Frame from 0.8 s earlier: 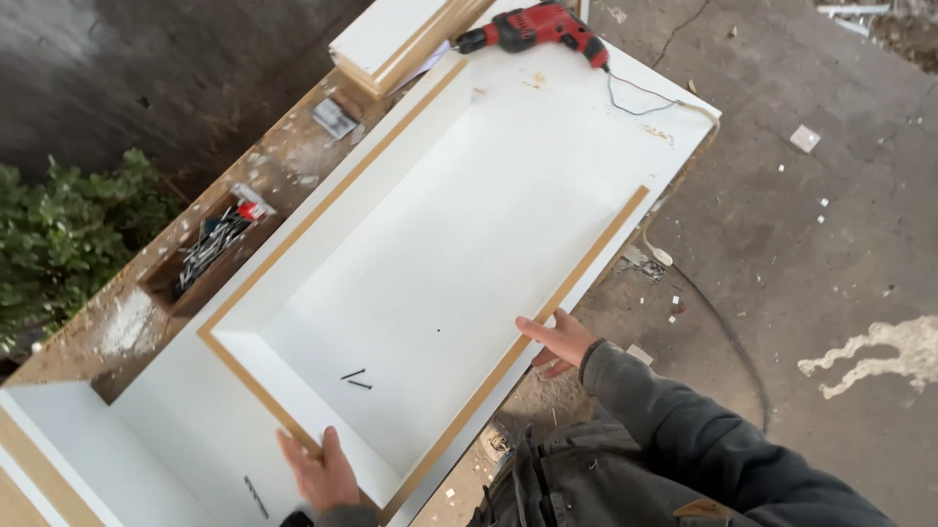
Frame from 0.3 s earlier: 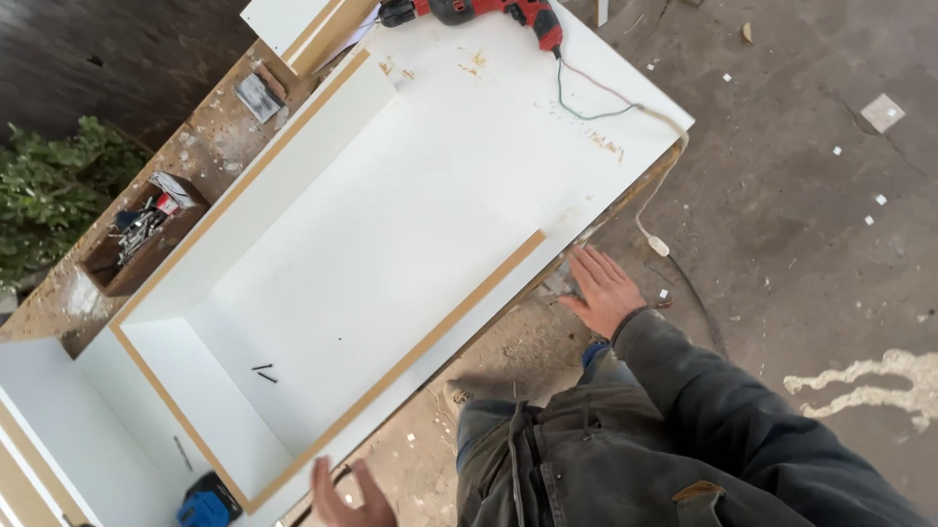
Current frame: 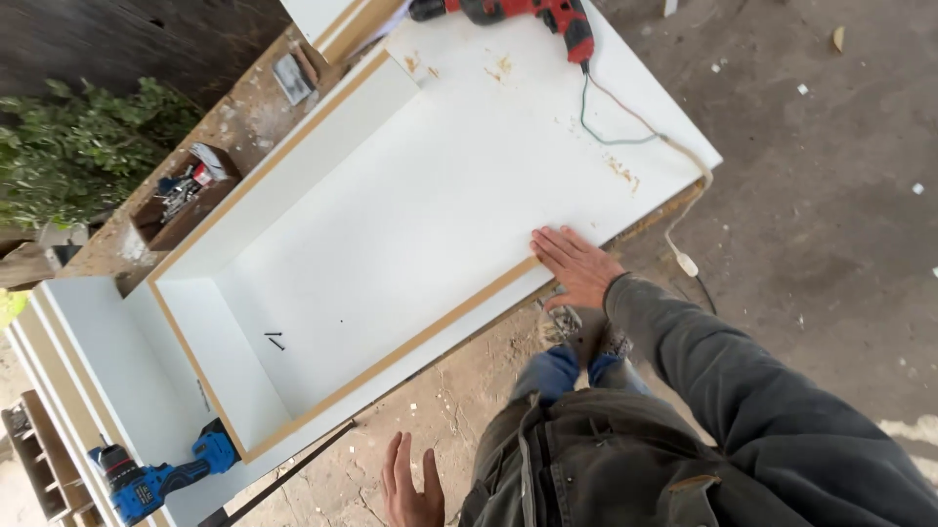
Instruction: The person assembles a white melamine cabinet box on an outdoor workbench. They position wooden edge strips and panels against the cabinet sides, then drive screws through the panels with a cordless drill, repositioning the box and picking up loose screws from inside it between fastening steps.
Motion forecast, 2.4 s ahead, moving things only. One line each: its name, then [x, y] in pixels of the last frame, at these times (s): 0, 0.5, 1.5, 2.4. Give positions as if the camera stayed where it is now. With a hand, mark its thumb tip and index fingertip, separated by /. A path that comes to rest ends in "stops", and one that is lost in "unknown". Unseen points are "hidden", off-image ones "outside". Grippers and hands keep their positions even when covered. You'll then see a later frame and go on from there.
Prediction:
left hand: [429, 452]/[404, 434] [457, 365]/[434, 347] [466, 292]/[450, 299] [467, 290]/[448, 295]
right hand: [549, 310]/[535, 242] [614, 271]/[620, 193] [431, 154]/[422, 115] [426, 189]/[430, 165]

